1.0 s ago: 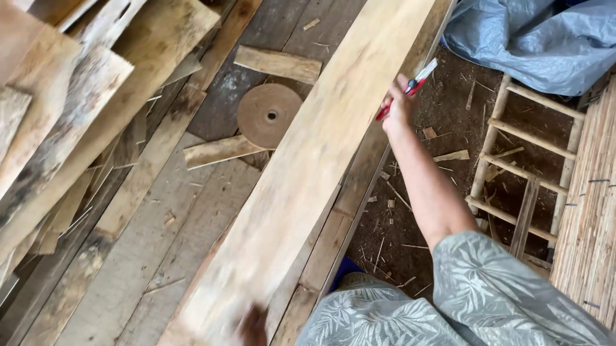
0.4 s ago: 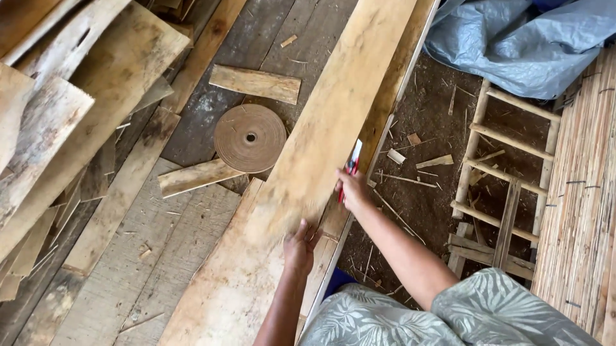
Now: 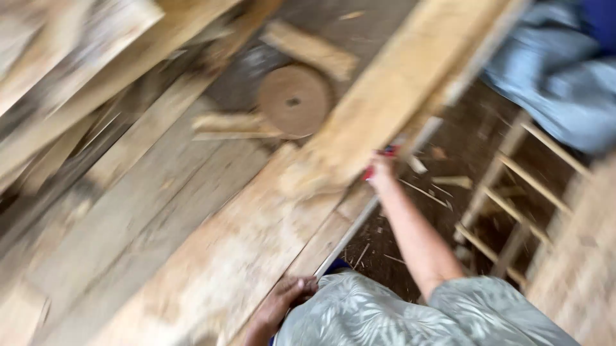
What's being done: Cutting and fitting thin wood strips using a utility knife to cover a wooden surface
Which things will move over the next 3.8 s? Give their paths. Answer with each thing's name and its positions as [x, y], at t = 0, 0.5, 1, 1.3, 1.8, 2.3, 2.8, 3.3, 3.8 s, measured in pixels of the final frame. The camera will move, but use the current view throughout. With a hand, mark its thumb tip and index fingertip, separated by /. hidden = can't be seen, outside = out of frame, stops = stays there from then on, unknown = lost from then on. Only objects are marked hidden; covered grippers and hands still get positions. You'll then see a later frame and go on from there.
red utility knife: [382, 161] [364, 187] [310, 251] [301, 258] [293, 265] [256, 276] [136, 291] [47, 169] [26, 143]
wide pale yellow veneer strip: [395, 82] [357, 134] stops
long narrow mottled veneer strip: [82, 53] [82, 53] [82, 53] [82, 53] [82, 53] [82, 53] [82, 53] [82, 53] outside
left hand: [303, 282]/[314, 279] [272, 336]/[279, 342] outside outside outside outside outside outside outside
right hand: [370, 152]/[377, 151] [350, 186]/[355, 182] [303, 258]/[307, 256] [296, 265]/[301, 260] [288, 273]/[290, 272] [248, 286]/[249, 282] [121, 297]/[126, 286] [23, 176]/[33, 166] outside/[0, 142]

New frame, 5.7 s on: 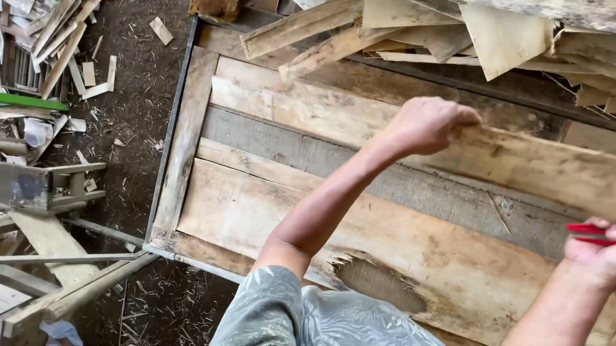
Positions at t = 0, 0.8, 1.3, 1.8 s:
red utility knife: [597, 234] [504, 256] [476, 253] [473, 228]
long narrow mottled veneer strip: [472, 149] [420, 212] [393, 207] [372, 175]
left hand: [463, 125]/[479, 120] [291, 190]/[259, 191] [253, 174]/[252, 174] [249, 139]/[244, 142]
right hand: outside [495, 235]/[500, 244] [462, 237]/[471, 244] [457, 215]/[465, 216]

